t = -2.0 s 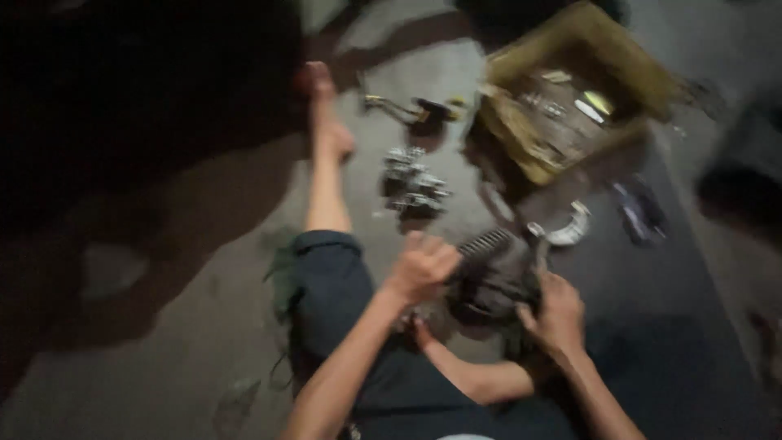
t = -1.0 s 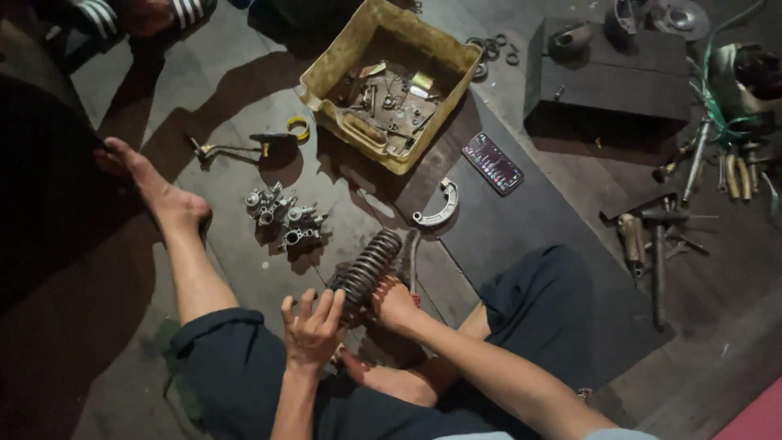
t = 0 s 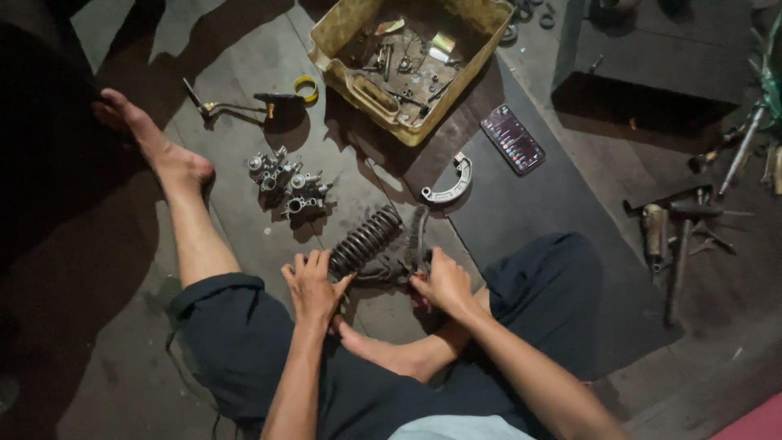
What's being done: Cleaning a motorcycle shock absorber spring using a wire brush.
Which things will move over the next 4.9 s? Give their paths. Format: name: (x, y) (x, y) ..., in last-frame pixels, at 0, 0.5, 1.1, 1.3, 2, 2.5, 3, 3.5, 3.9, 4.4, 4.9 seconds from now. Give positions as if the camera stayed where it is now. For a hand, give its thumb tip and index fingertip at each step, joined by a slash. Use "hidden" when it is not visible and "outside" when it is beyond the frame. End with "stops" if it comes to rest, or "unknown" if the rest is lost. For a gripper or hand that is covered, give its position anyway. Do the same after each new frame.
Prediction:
black coil spring: (363, 241) (361, 237) (360, 238) (359, 242) (353, 248) (353, 253) stops
wire brush with red handle: (418, 251) (422, 241) (471, 221) (409, 221) (366, 223) (361, 224) (396, 239) (410, 252) (419, 254) stops
left hand: (349, 277)/(331, 255) (345, 274)/(325, 249) (341, 280)/(322, 255) (343, 285)/(318, 256) (338, 291)/(322, 267) (339, 298)/(319, 271) stops
right hand: (416, 283)/(434, 263) (432, 275)/(434, 260) (455, 254)/(475, 240) (427, 251)/(420, 221) (390, 252)/(371, 226) (388, 247)/(366, 221) (414, 248)/(410, 236) (427, 255)/(429, 239) (500, 171)/(512, 137) (490, 177)/(497, 133) (497, 181)/(515, 128)

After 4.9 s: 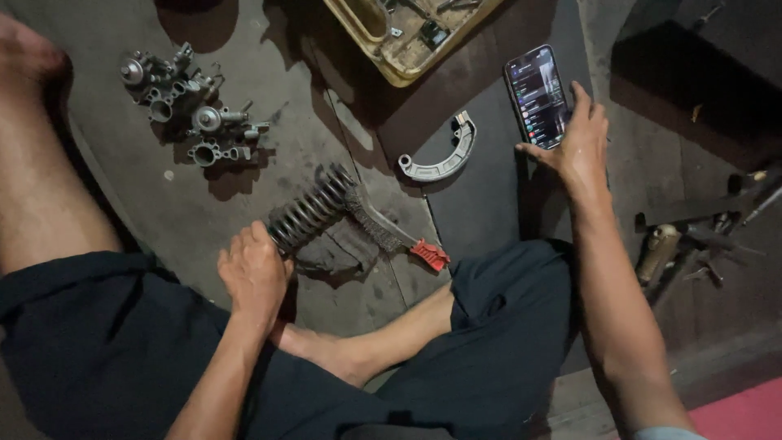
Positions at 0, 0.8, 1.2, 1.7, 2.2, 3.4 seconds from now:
black coil spring: (308, 211) (306, 211) (306, 210) (306, 205) (318, 193) (322, 201)
yellow plastic parts bin: (412, 20) (412, 20) (412, 20) (412, 20) (412, 20) outside
left hand: (284, 266)/(261, 238) (280, 265)/(259, 236) (281, 263)/(260, 236) (282, 260)/(258, 231) (288, 231)/(270, 212) (296, 251)/(271, 215)
right hand: (523, 152)/(577, 83) (543, 147)/(580, 100) (537, 148)/(574, 104) (564, 120)/(571, 109) (576, 123)/(612, 100) (482, 31)/(475, 39)

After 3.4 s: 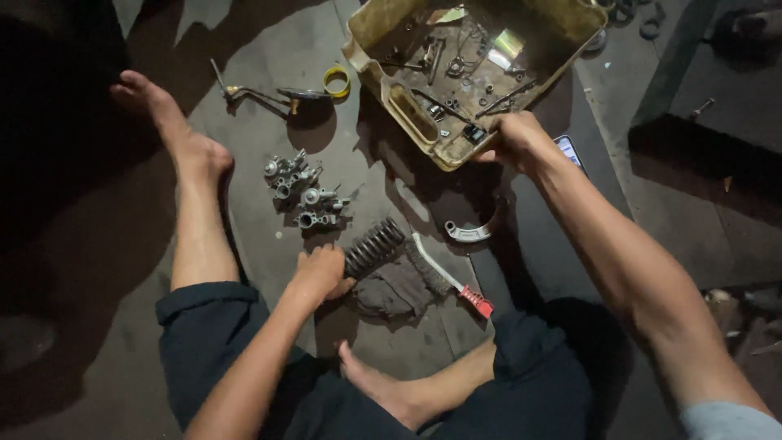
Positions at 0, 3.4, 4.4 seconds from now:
black coil spring: (371, 247) (429, 186) (343, 217)
left hand: (348, 285)/(334, 257) (556, 124)/(515, 70) (332, 237)/(302, 208)
right hand: (486, 124)/(485, 129) outside (503, 262)/(516, 240)

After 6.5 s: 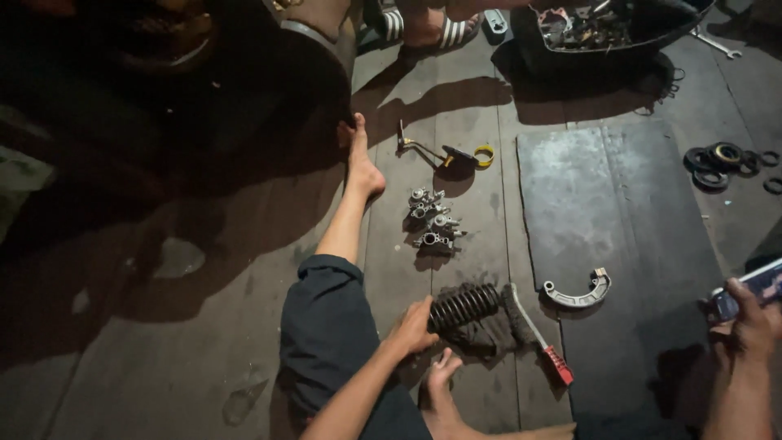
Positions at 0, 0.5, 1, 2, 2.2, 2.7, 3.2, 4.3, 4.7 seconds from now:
smartphone: (755, 287) (750, 292) (733, 287) outside outside outside stops
right hand: (710, 307)/(717, 296) (460, 359)/(437, 343) (458, 356)/(436, 345) (761, 298)/outside (774, 289)/outside outside outside outside outside

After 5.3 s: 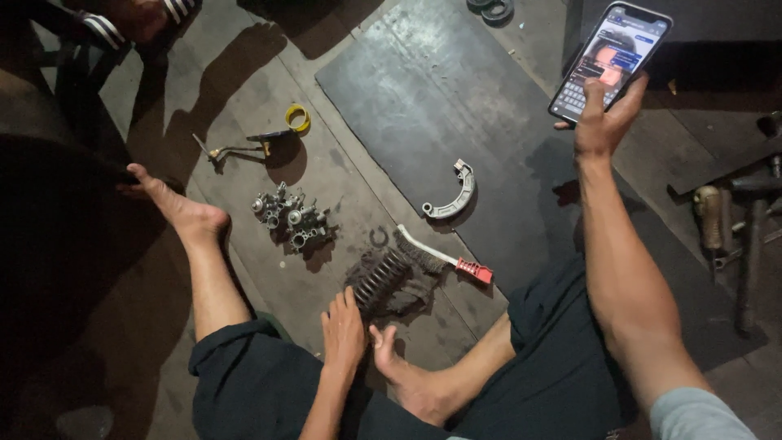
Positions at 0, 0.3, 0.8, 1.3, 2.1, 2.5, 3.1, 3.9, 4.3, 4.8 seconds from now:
smartphone: (611, 65) (610, 66) (611, 62) (570, 112) hidden hidden (570, 73) (565, 74) stops
left hand: (358, 319)/(347, 289) (358, 323)/(345, 288) (360, 323)/(346, 289) (359, 328)/(348, 294) (366, 331)/(351, 300) (369, 327)/(351, 299) (357, 333)/(342, 295) stops
right hand: (597, 81)/(616, 61) (597, 82)/(618, 59) (594, 84)/(624, 56) (547, 173)/(529, 167) (379, 348)/(352, 344) (386, 339)/(359, 339) (563, 119)/(577, 65) (561, 119)/(570, 70) (573, 106)/(572, 64) (584, 102)/(572, 67)

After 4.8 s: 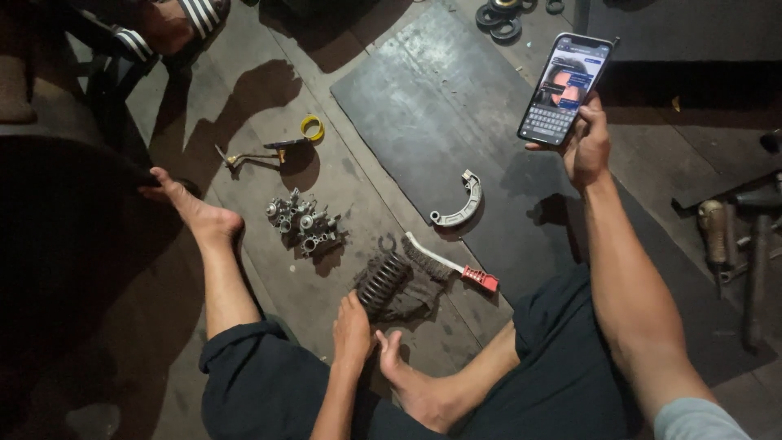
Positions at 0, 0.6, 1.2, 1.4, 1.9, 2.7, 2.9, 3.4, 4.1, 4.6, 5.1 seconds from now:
smartphone: (566, 89) (571, 92) (575, 109) (575, 118) (579, 120) (549, 112) (554, 109) (555, 91) (553, 56) (562, 54) (566, 86)
right hand: (583, 109)/(572, 78) (562, 124)/(576, 80) (612, 98)/(572, 89) (609, 97)/(572, 95) (614, 97)/(584, 99) (531, 127)/(568, 88) (533, 116)/(568, 89) (564, 83)/(566, 77) (578, 83)/(565, 40) (550, 93)/(557, 46) (595, 62)/(562, 67)

